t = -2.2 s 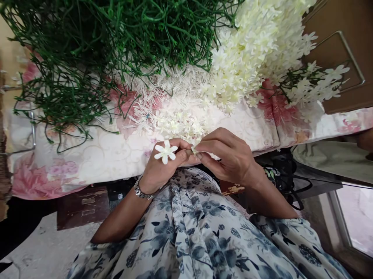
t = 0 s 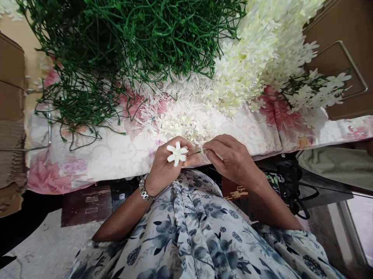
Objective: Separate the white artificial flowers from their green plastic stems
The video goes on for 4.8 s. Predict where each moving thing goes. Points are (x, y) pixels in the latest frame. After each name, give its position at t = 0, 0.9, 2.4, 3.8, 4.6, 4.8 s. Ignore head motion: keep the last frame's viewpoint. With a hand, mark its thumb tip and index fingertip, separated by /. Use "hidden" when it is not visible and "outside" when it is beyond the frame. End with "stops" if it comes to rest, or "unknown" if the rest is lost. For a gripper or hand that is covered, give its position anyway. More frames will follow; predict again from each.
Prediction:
green stem with white flowers: (183, 153) (205, 154) (196, 152) (198, 152) (198, 148) (191, 147)
left hand: (189, 151)/(193, 152) (201, 156)/(202, 161) (193, 156)/(196, 164) (196, 155)/(198, 161) (194, 148)/(196, 151) (187, 138)/(186, 138)
right hand: (210, 151)/(206, 151) (210, 161)/(207, 147) (206, 155)/(199, 157) (206, 155)/(202, 158) (211, 153)/(206, 148) (209, 179)/(206, 159)

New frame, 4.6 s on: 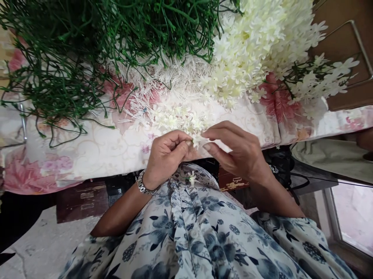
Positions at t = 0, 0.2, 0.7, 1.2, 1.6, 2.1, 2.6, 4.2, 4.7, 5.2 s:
green stem with white flowers: (194, 143) (186, 142) (178, 154) (177, 145) (311, 87) (304, 82) (284, 100) stops
green stem with white flowers: hidden hidden hidden hidden hidden hidden hidden hidden (133, 91) (106, 125)
left hand: (190, 142)/(192, 145) (182, 131)/(182, 132) (178, 136)/(175, 133) (191, 151)/(191, 136) (184, 146)/(182, 140) (158, 140)/(158, 134) (105, 130)/(112, 126) unknown
right hand: (208, 148)/(203, 142) (206, 175)/(203, 155) (203, 166)/(198, 158) (225, 146)/(223, 142) (309, 91)/(307, 89) (302, 86)/(305, 84) (224, 119)/(220, 117) (162, 144)/(165, 143) (149, 137)/(137, 103) (139, 121)/(135, 125)

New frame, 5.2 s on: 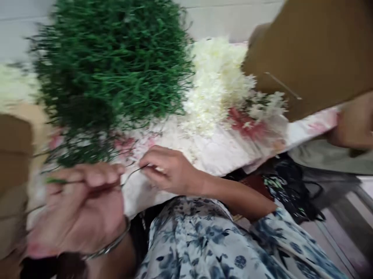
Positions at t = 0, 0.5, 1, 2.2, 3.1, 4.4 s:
green stem with white flowers: (119, 180) (124, 182) (144, 198) (173, 181) (187, 187) (181, 175)
left hand: (76, 191)/(72, 191) (126, 184)/(124, 184) (144, 182)/(141, 182) (172, 174)/(170, 172) (184, 190)/(188, 187) (180, 175)/(183, 178)
right hand: (139, 171)/(137, 173) (156, 202)/(140, 198) (194, 193)/(185, 192) (209, 174)/(205, 174) (197, 189)/(191, 185) (186, 175)/(184, 175)

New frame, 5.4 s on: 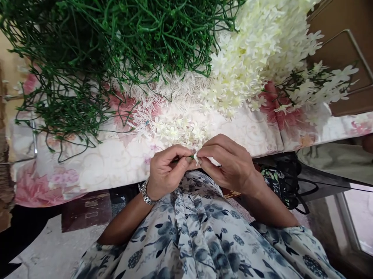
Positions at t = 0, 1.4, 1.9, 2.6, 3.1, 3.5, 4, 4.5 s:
green stem with white flowers: (193, 157) (178, 166) (169, 176) (165, 165) (179, 173) (171, 175) (174, 178) (183, 182)
small white artificial flower: hidden hidden hidden (199, 146) (199, 164) (195, 166) stops
left hand: (189, 159)/(192, 157) (174, 173)/(171, 163) (191, 176)/(189, 176) (182, 162)/(182, 162) (194, 169)/(198, 167) (192, 168)/(195, 168) (189, 170)/(194, 169) (188, 172)/(194, 173)
right hand: (202, 160)/(197, 157) (202, 166)/(197, 161) (195, 178)/(186, 172) (203, 151)/(205, 154) (203, 168)/(201, 166) (200, 169)/(197, 167) (204, 171)/(198, 169) (203, 172)/(197, 168)

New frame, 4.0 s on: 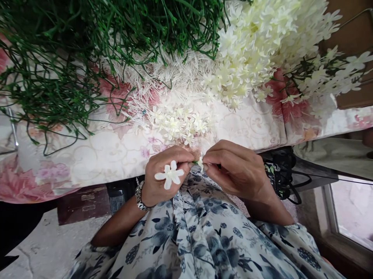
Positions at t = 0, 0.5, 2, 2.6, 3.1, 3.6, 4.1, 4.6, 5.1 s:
green stem with white flowers: (175, 172) (184, 176) (186, 162) (172, 156) (173, 154) (174, 151) (174, 149) (179, 149) (182, 151)
small white artificial flower: (200, 162) (198, 159) (193, 151) (193, 151) (193, 147) (193, 150) (194, 146) (197, 143) (195, 142)
left hand: (191, 164)/(196, 163) (190, 167)/(196, 167) (187, 158)/(190, 158) (185, 153)/(188, 152) unknown
right hand: (207, 166)/(201, 163) (206, 166)/(199, 162) (200, 153)/(196, 155) (197, 154)/(193, 151) (198, 150)/(194, 150) (199, 152)/(196, 153) (203, 149)/(197, 150) (203, 147)/(198, 144) (200, 146)/(196, 143)

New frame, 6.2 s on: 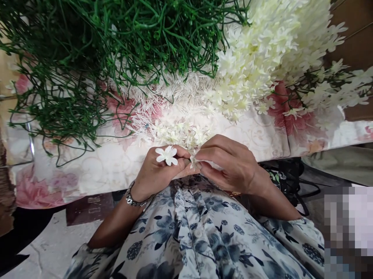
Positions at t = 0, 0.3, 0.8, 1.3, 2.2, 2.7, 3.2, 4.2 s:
green stem with white flowers: (171, 157) (171, 157) (177, 160) (177, 162) outside hidden hidden hidden
small white artificial flower: hidden hidden hidden hidden hidden hidden (198, 134) (212, 135)
left hand: (184, 161)/(189, 162) (184, 161)/(189, 164) (185, 161)/(190, 162) (185, 162)/(189, 163) (178, 159)/(180, 145) (153, 151)/(159, 143) (129, 144)/(136, 136) (70, 136)/(75, 126)
right hand: (203, 165)/(196, 159) (201, 164)/(195, 160) (200, 163)/(194, 161) (198, 163)/(193, 162) (364, 86)/(357, 83) (325, 102)/(320, 88) (209, 140)/(203, 137) (217, 139)/(214, 138)

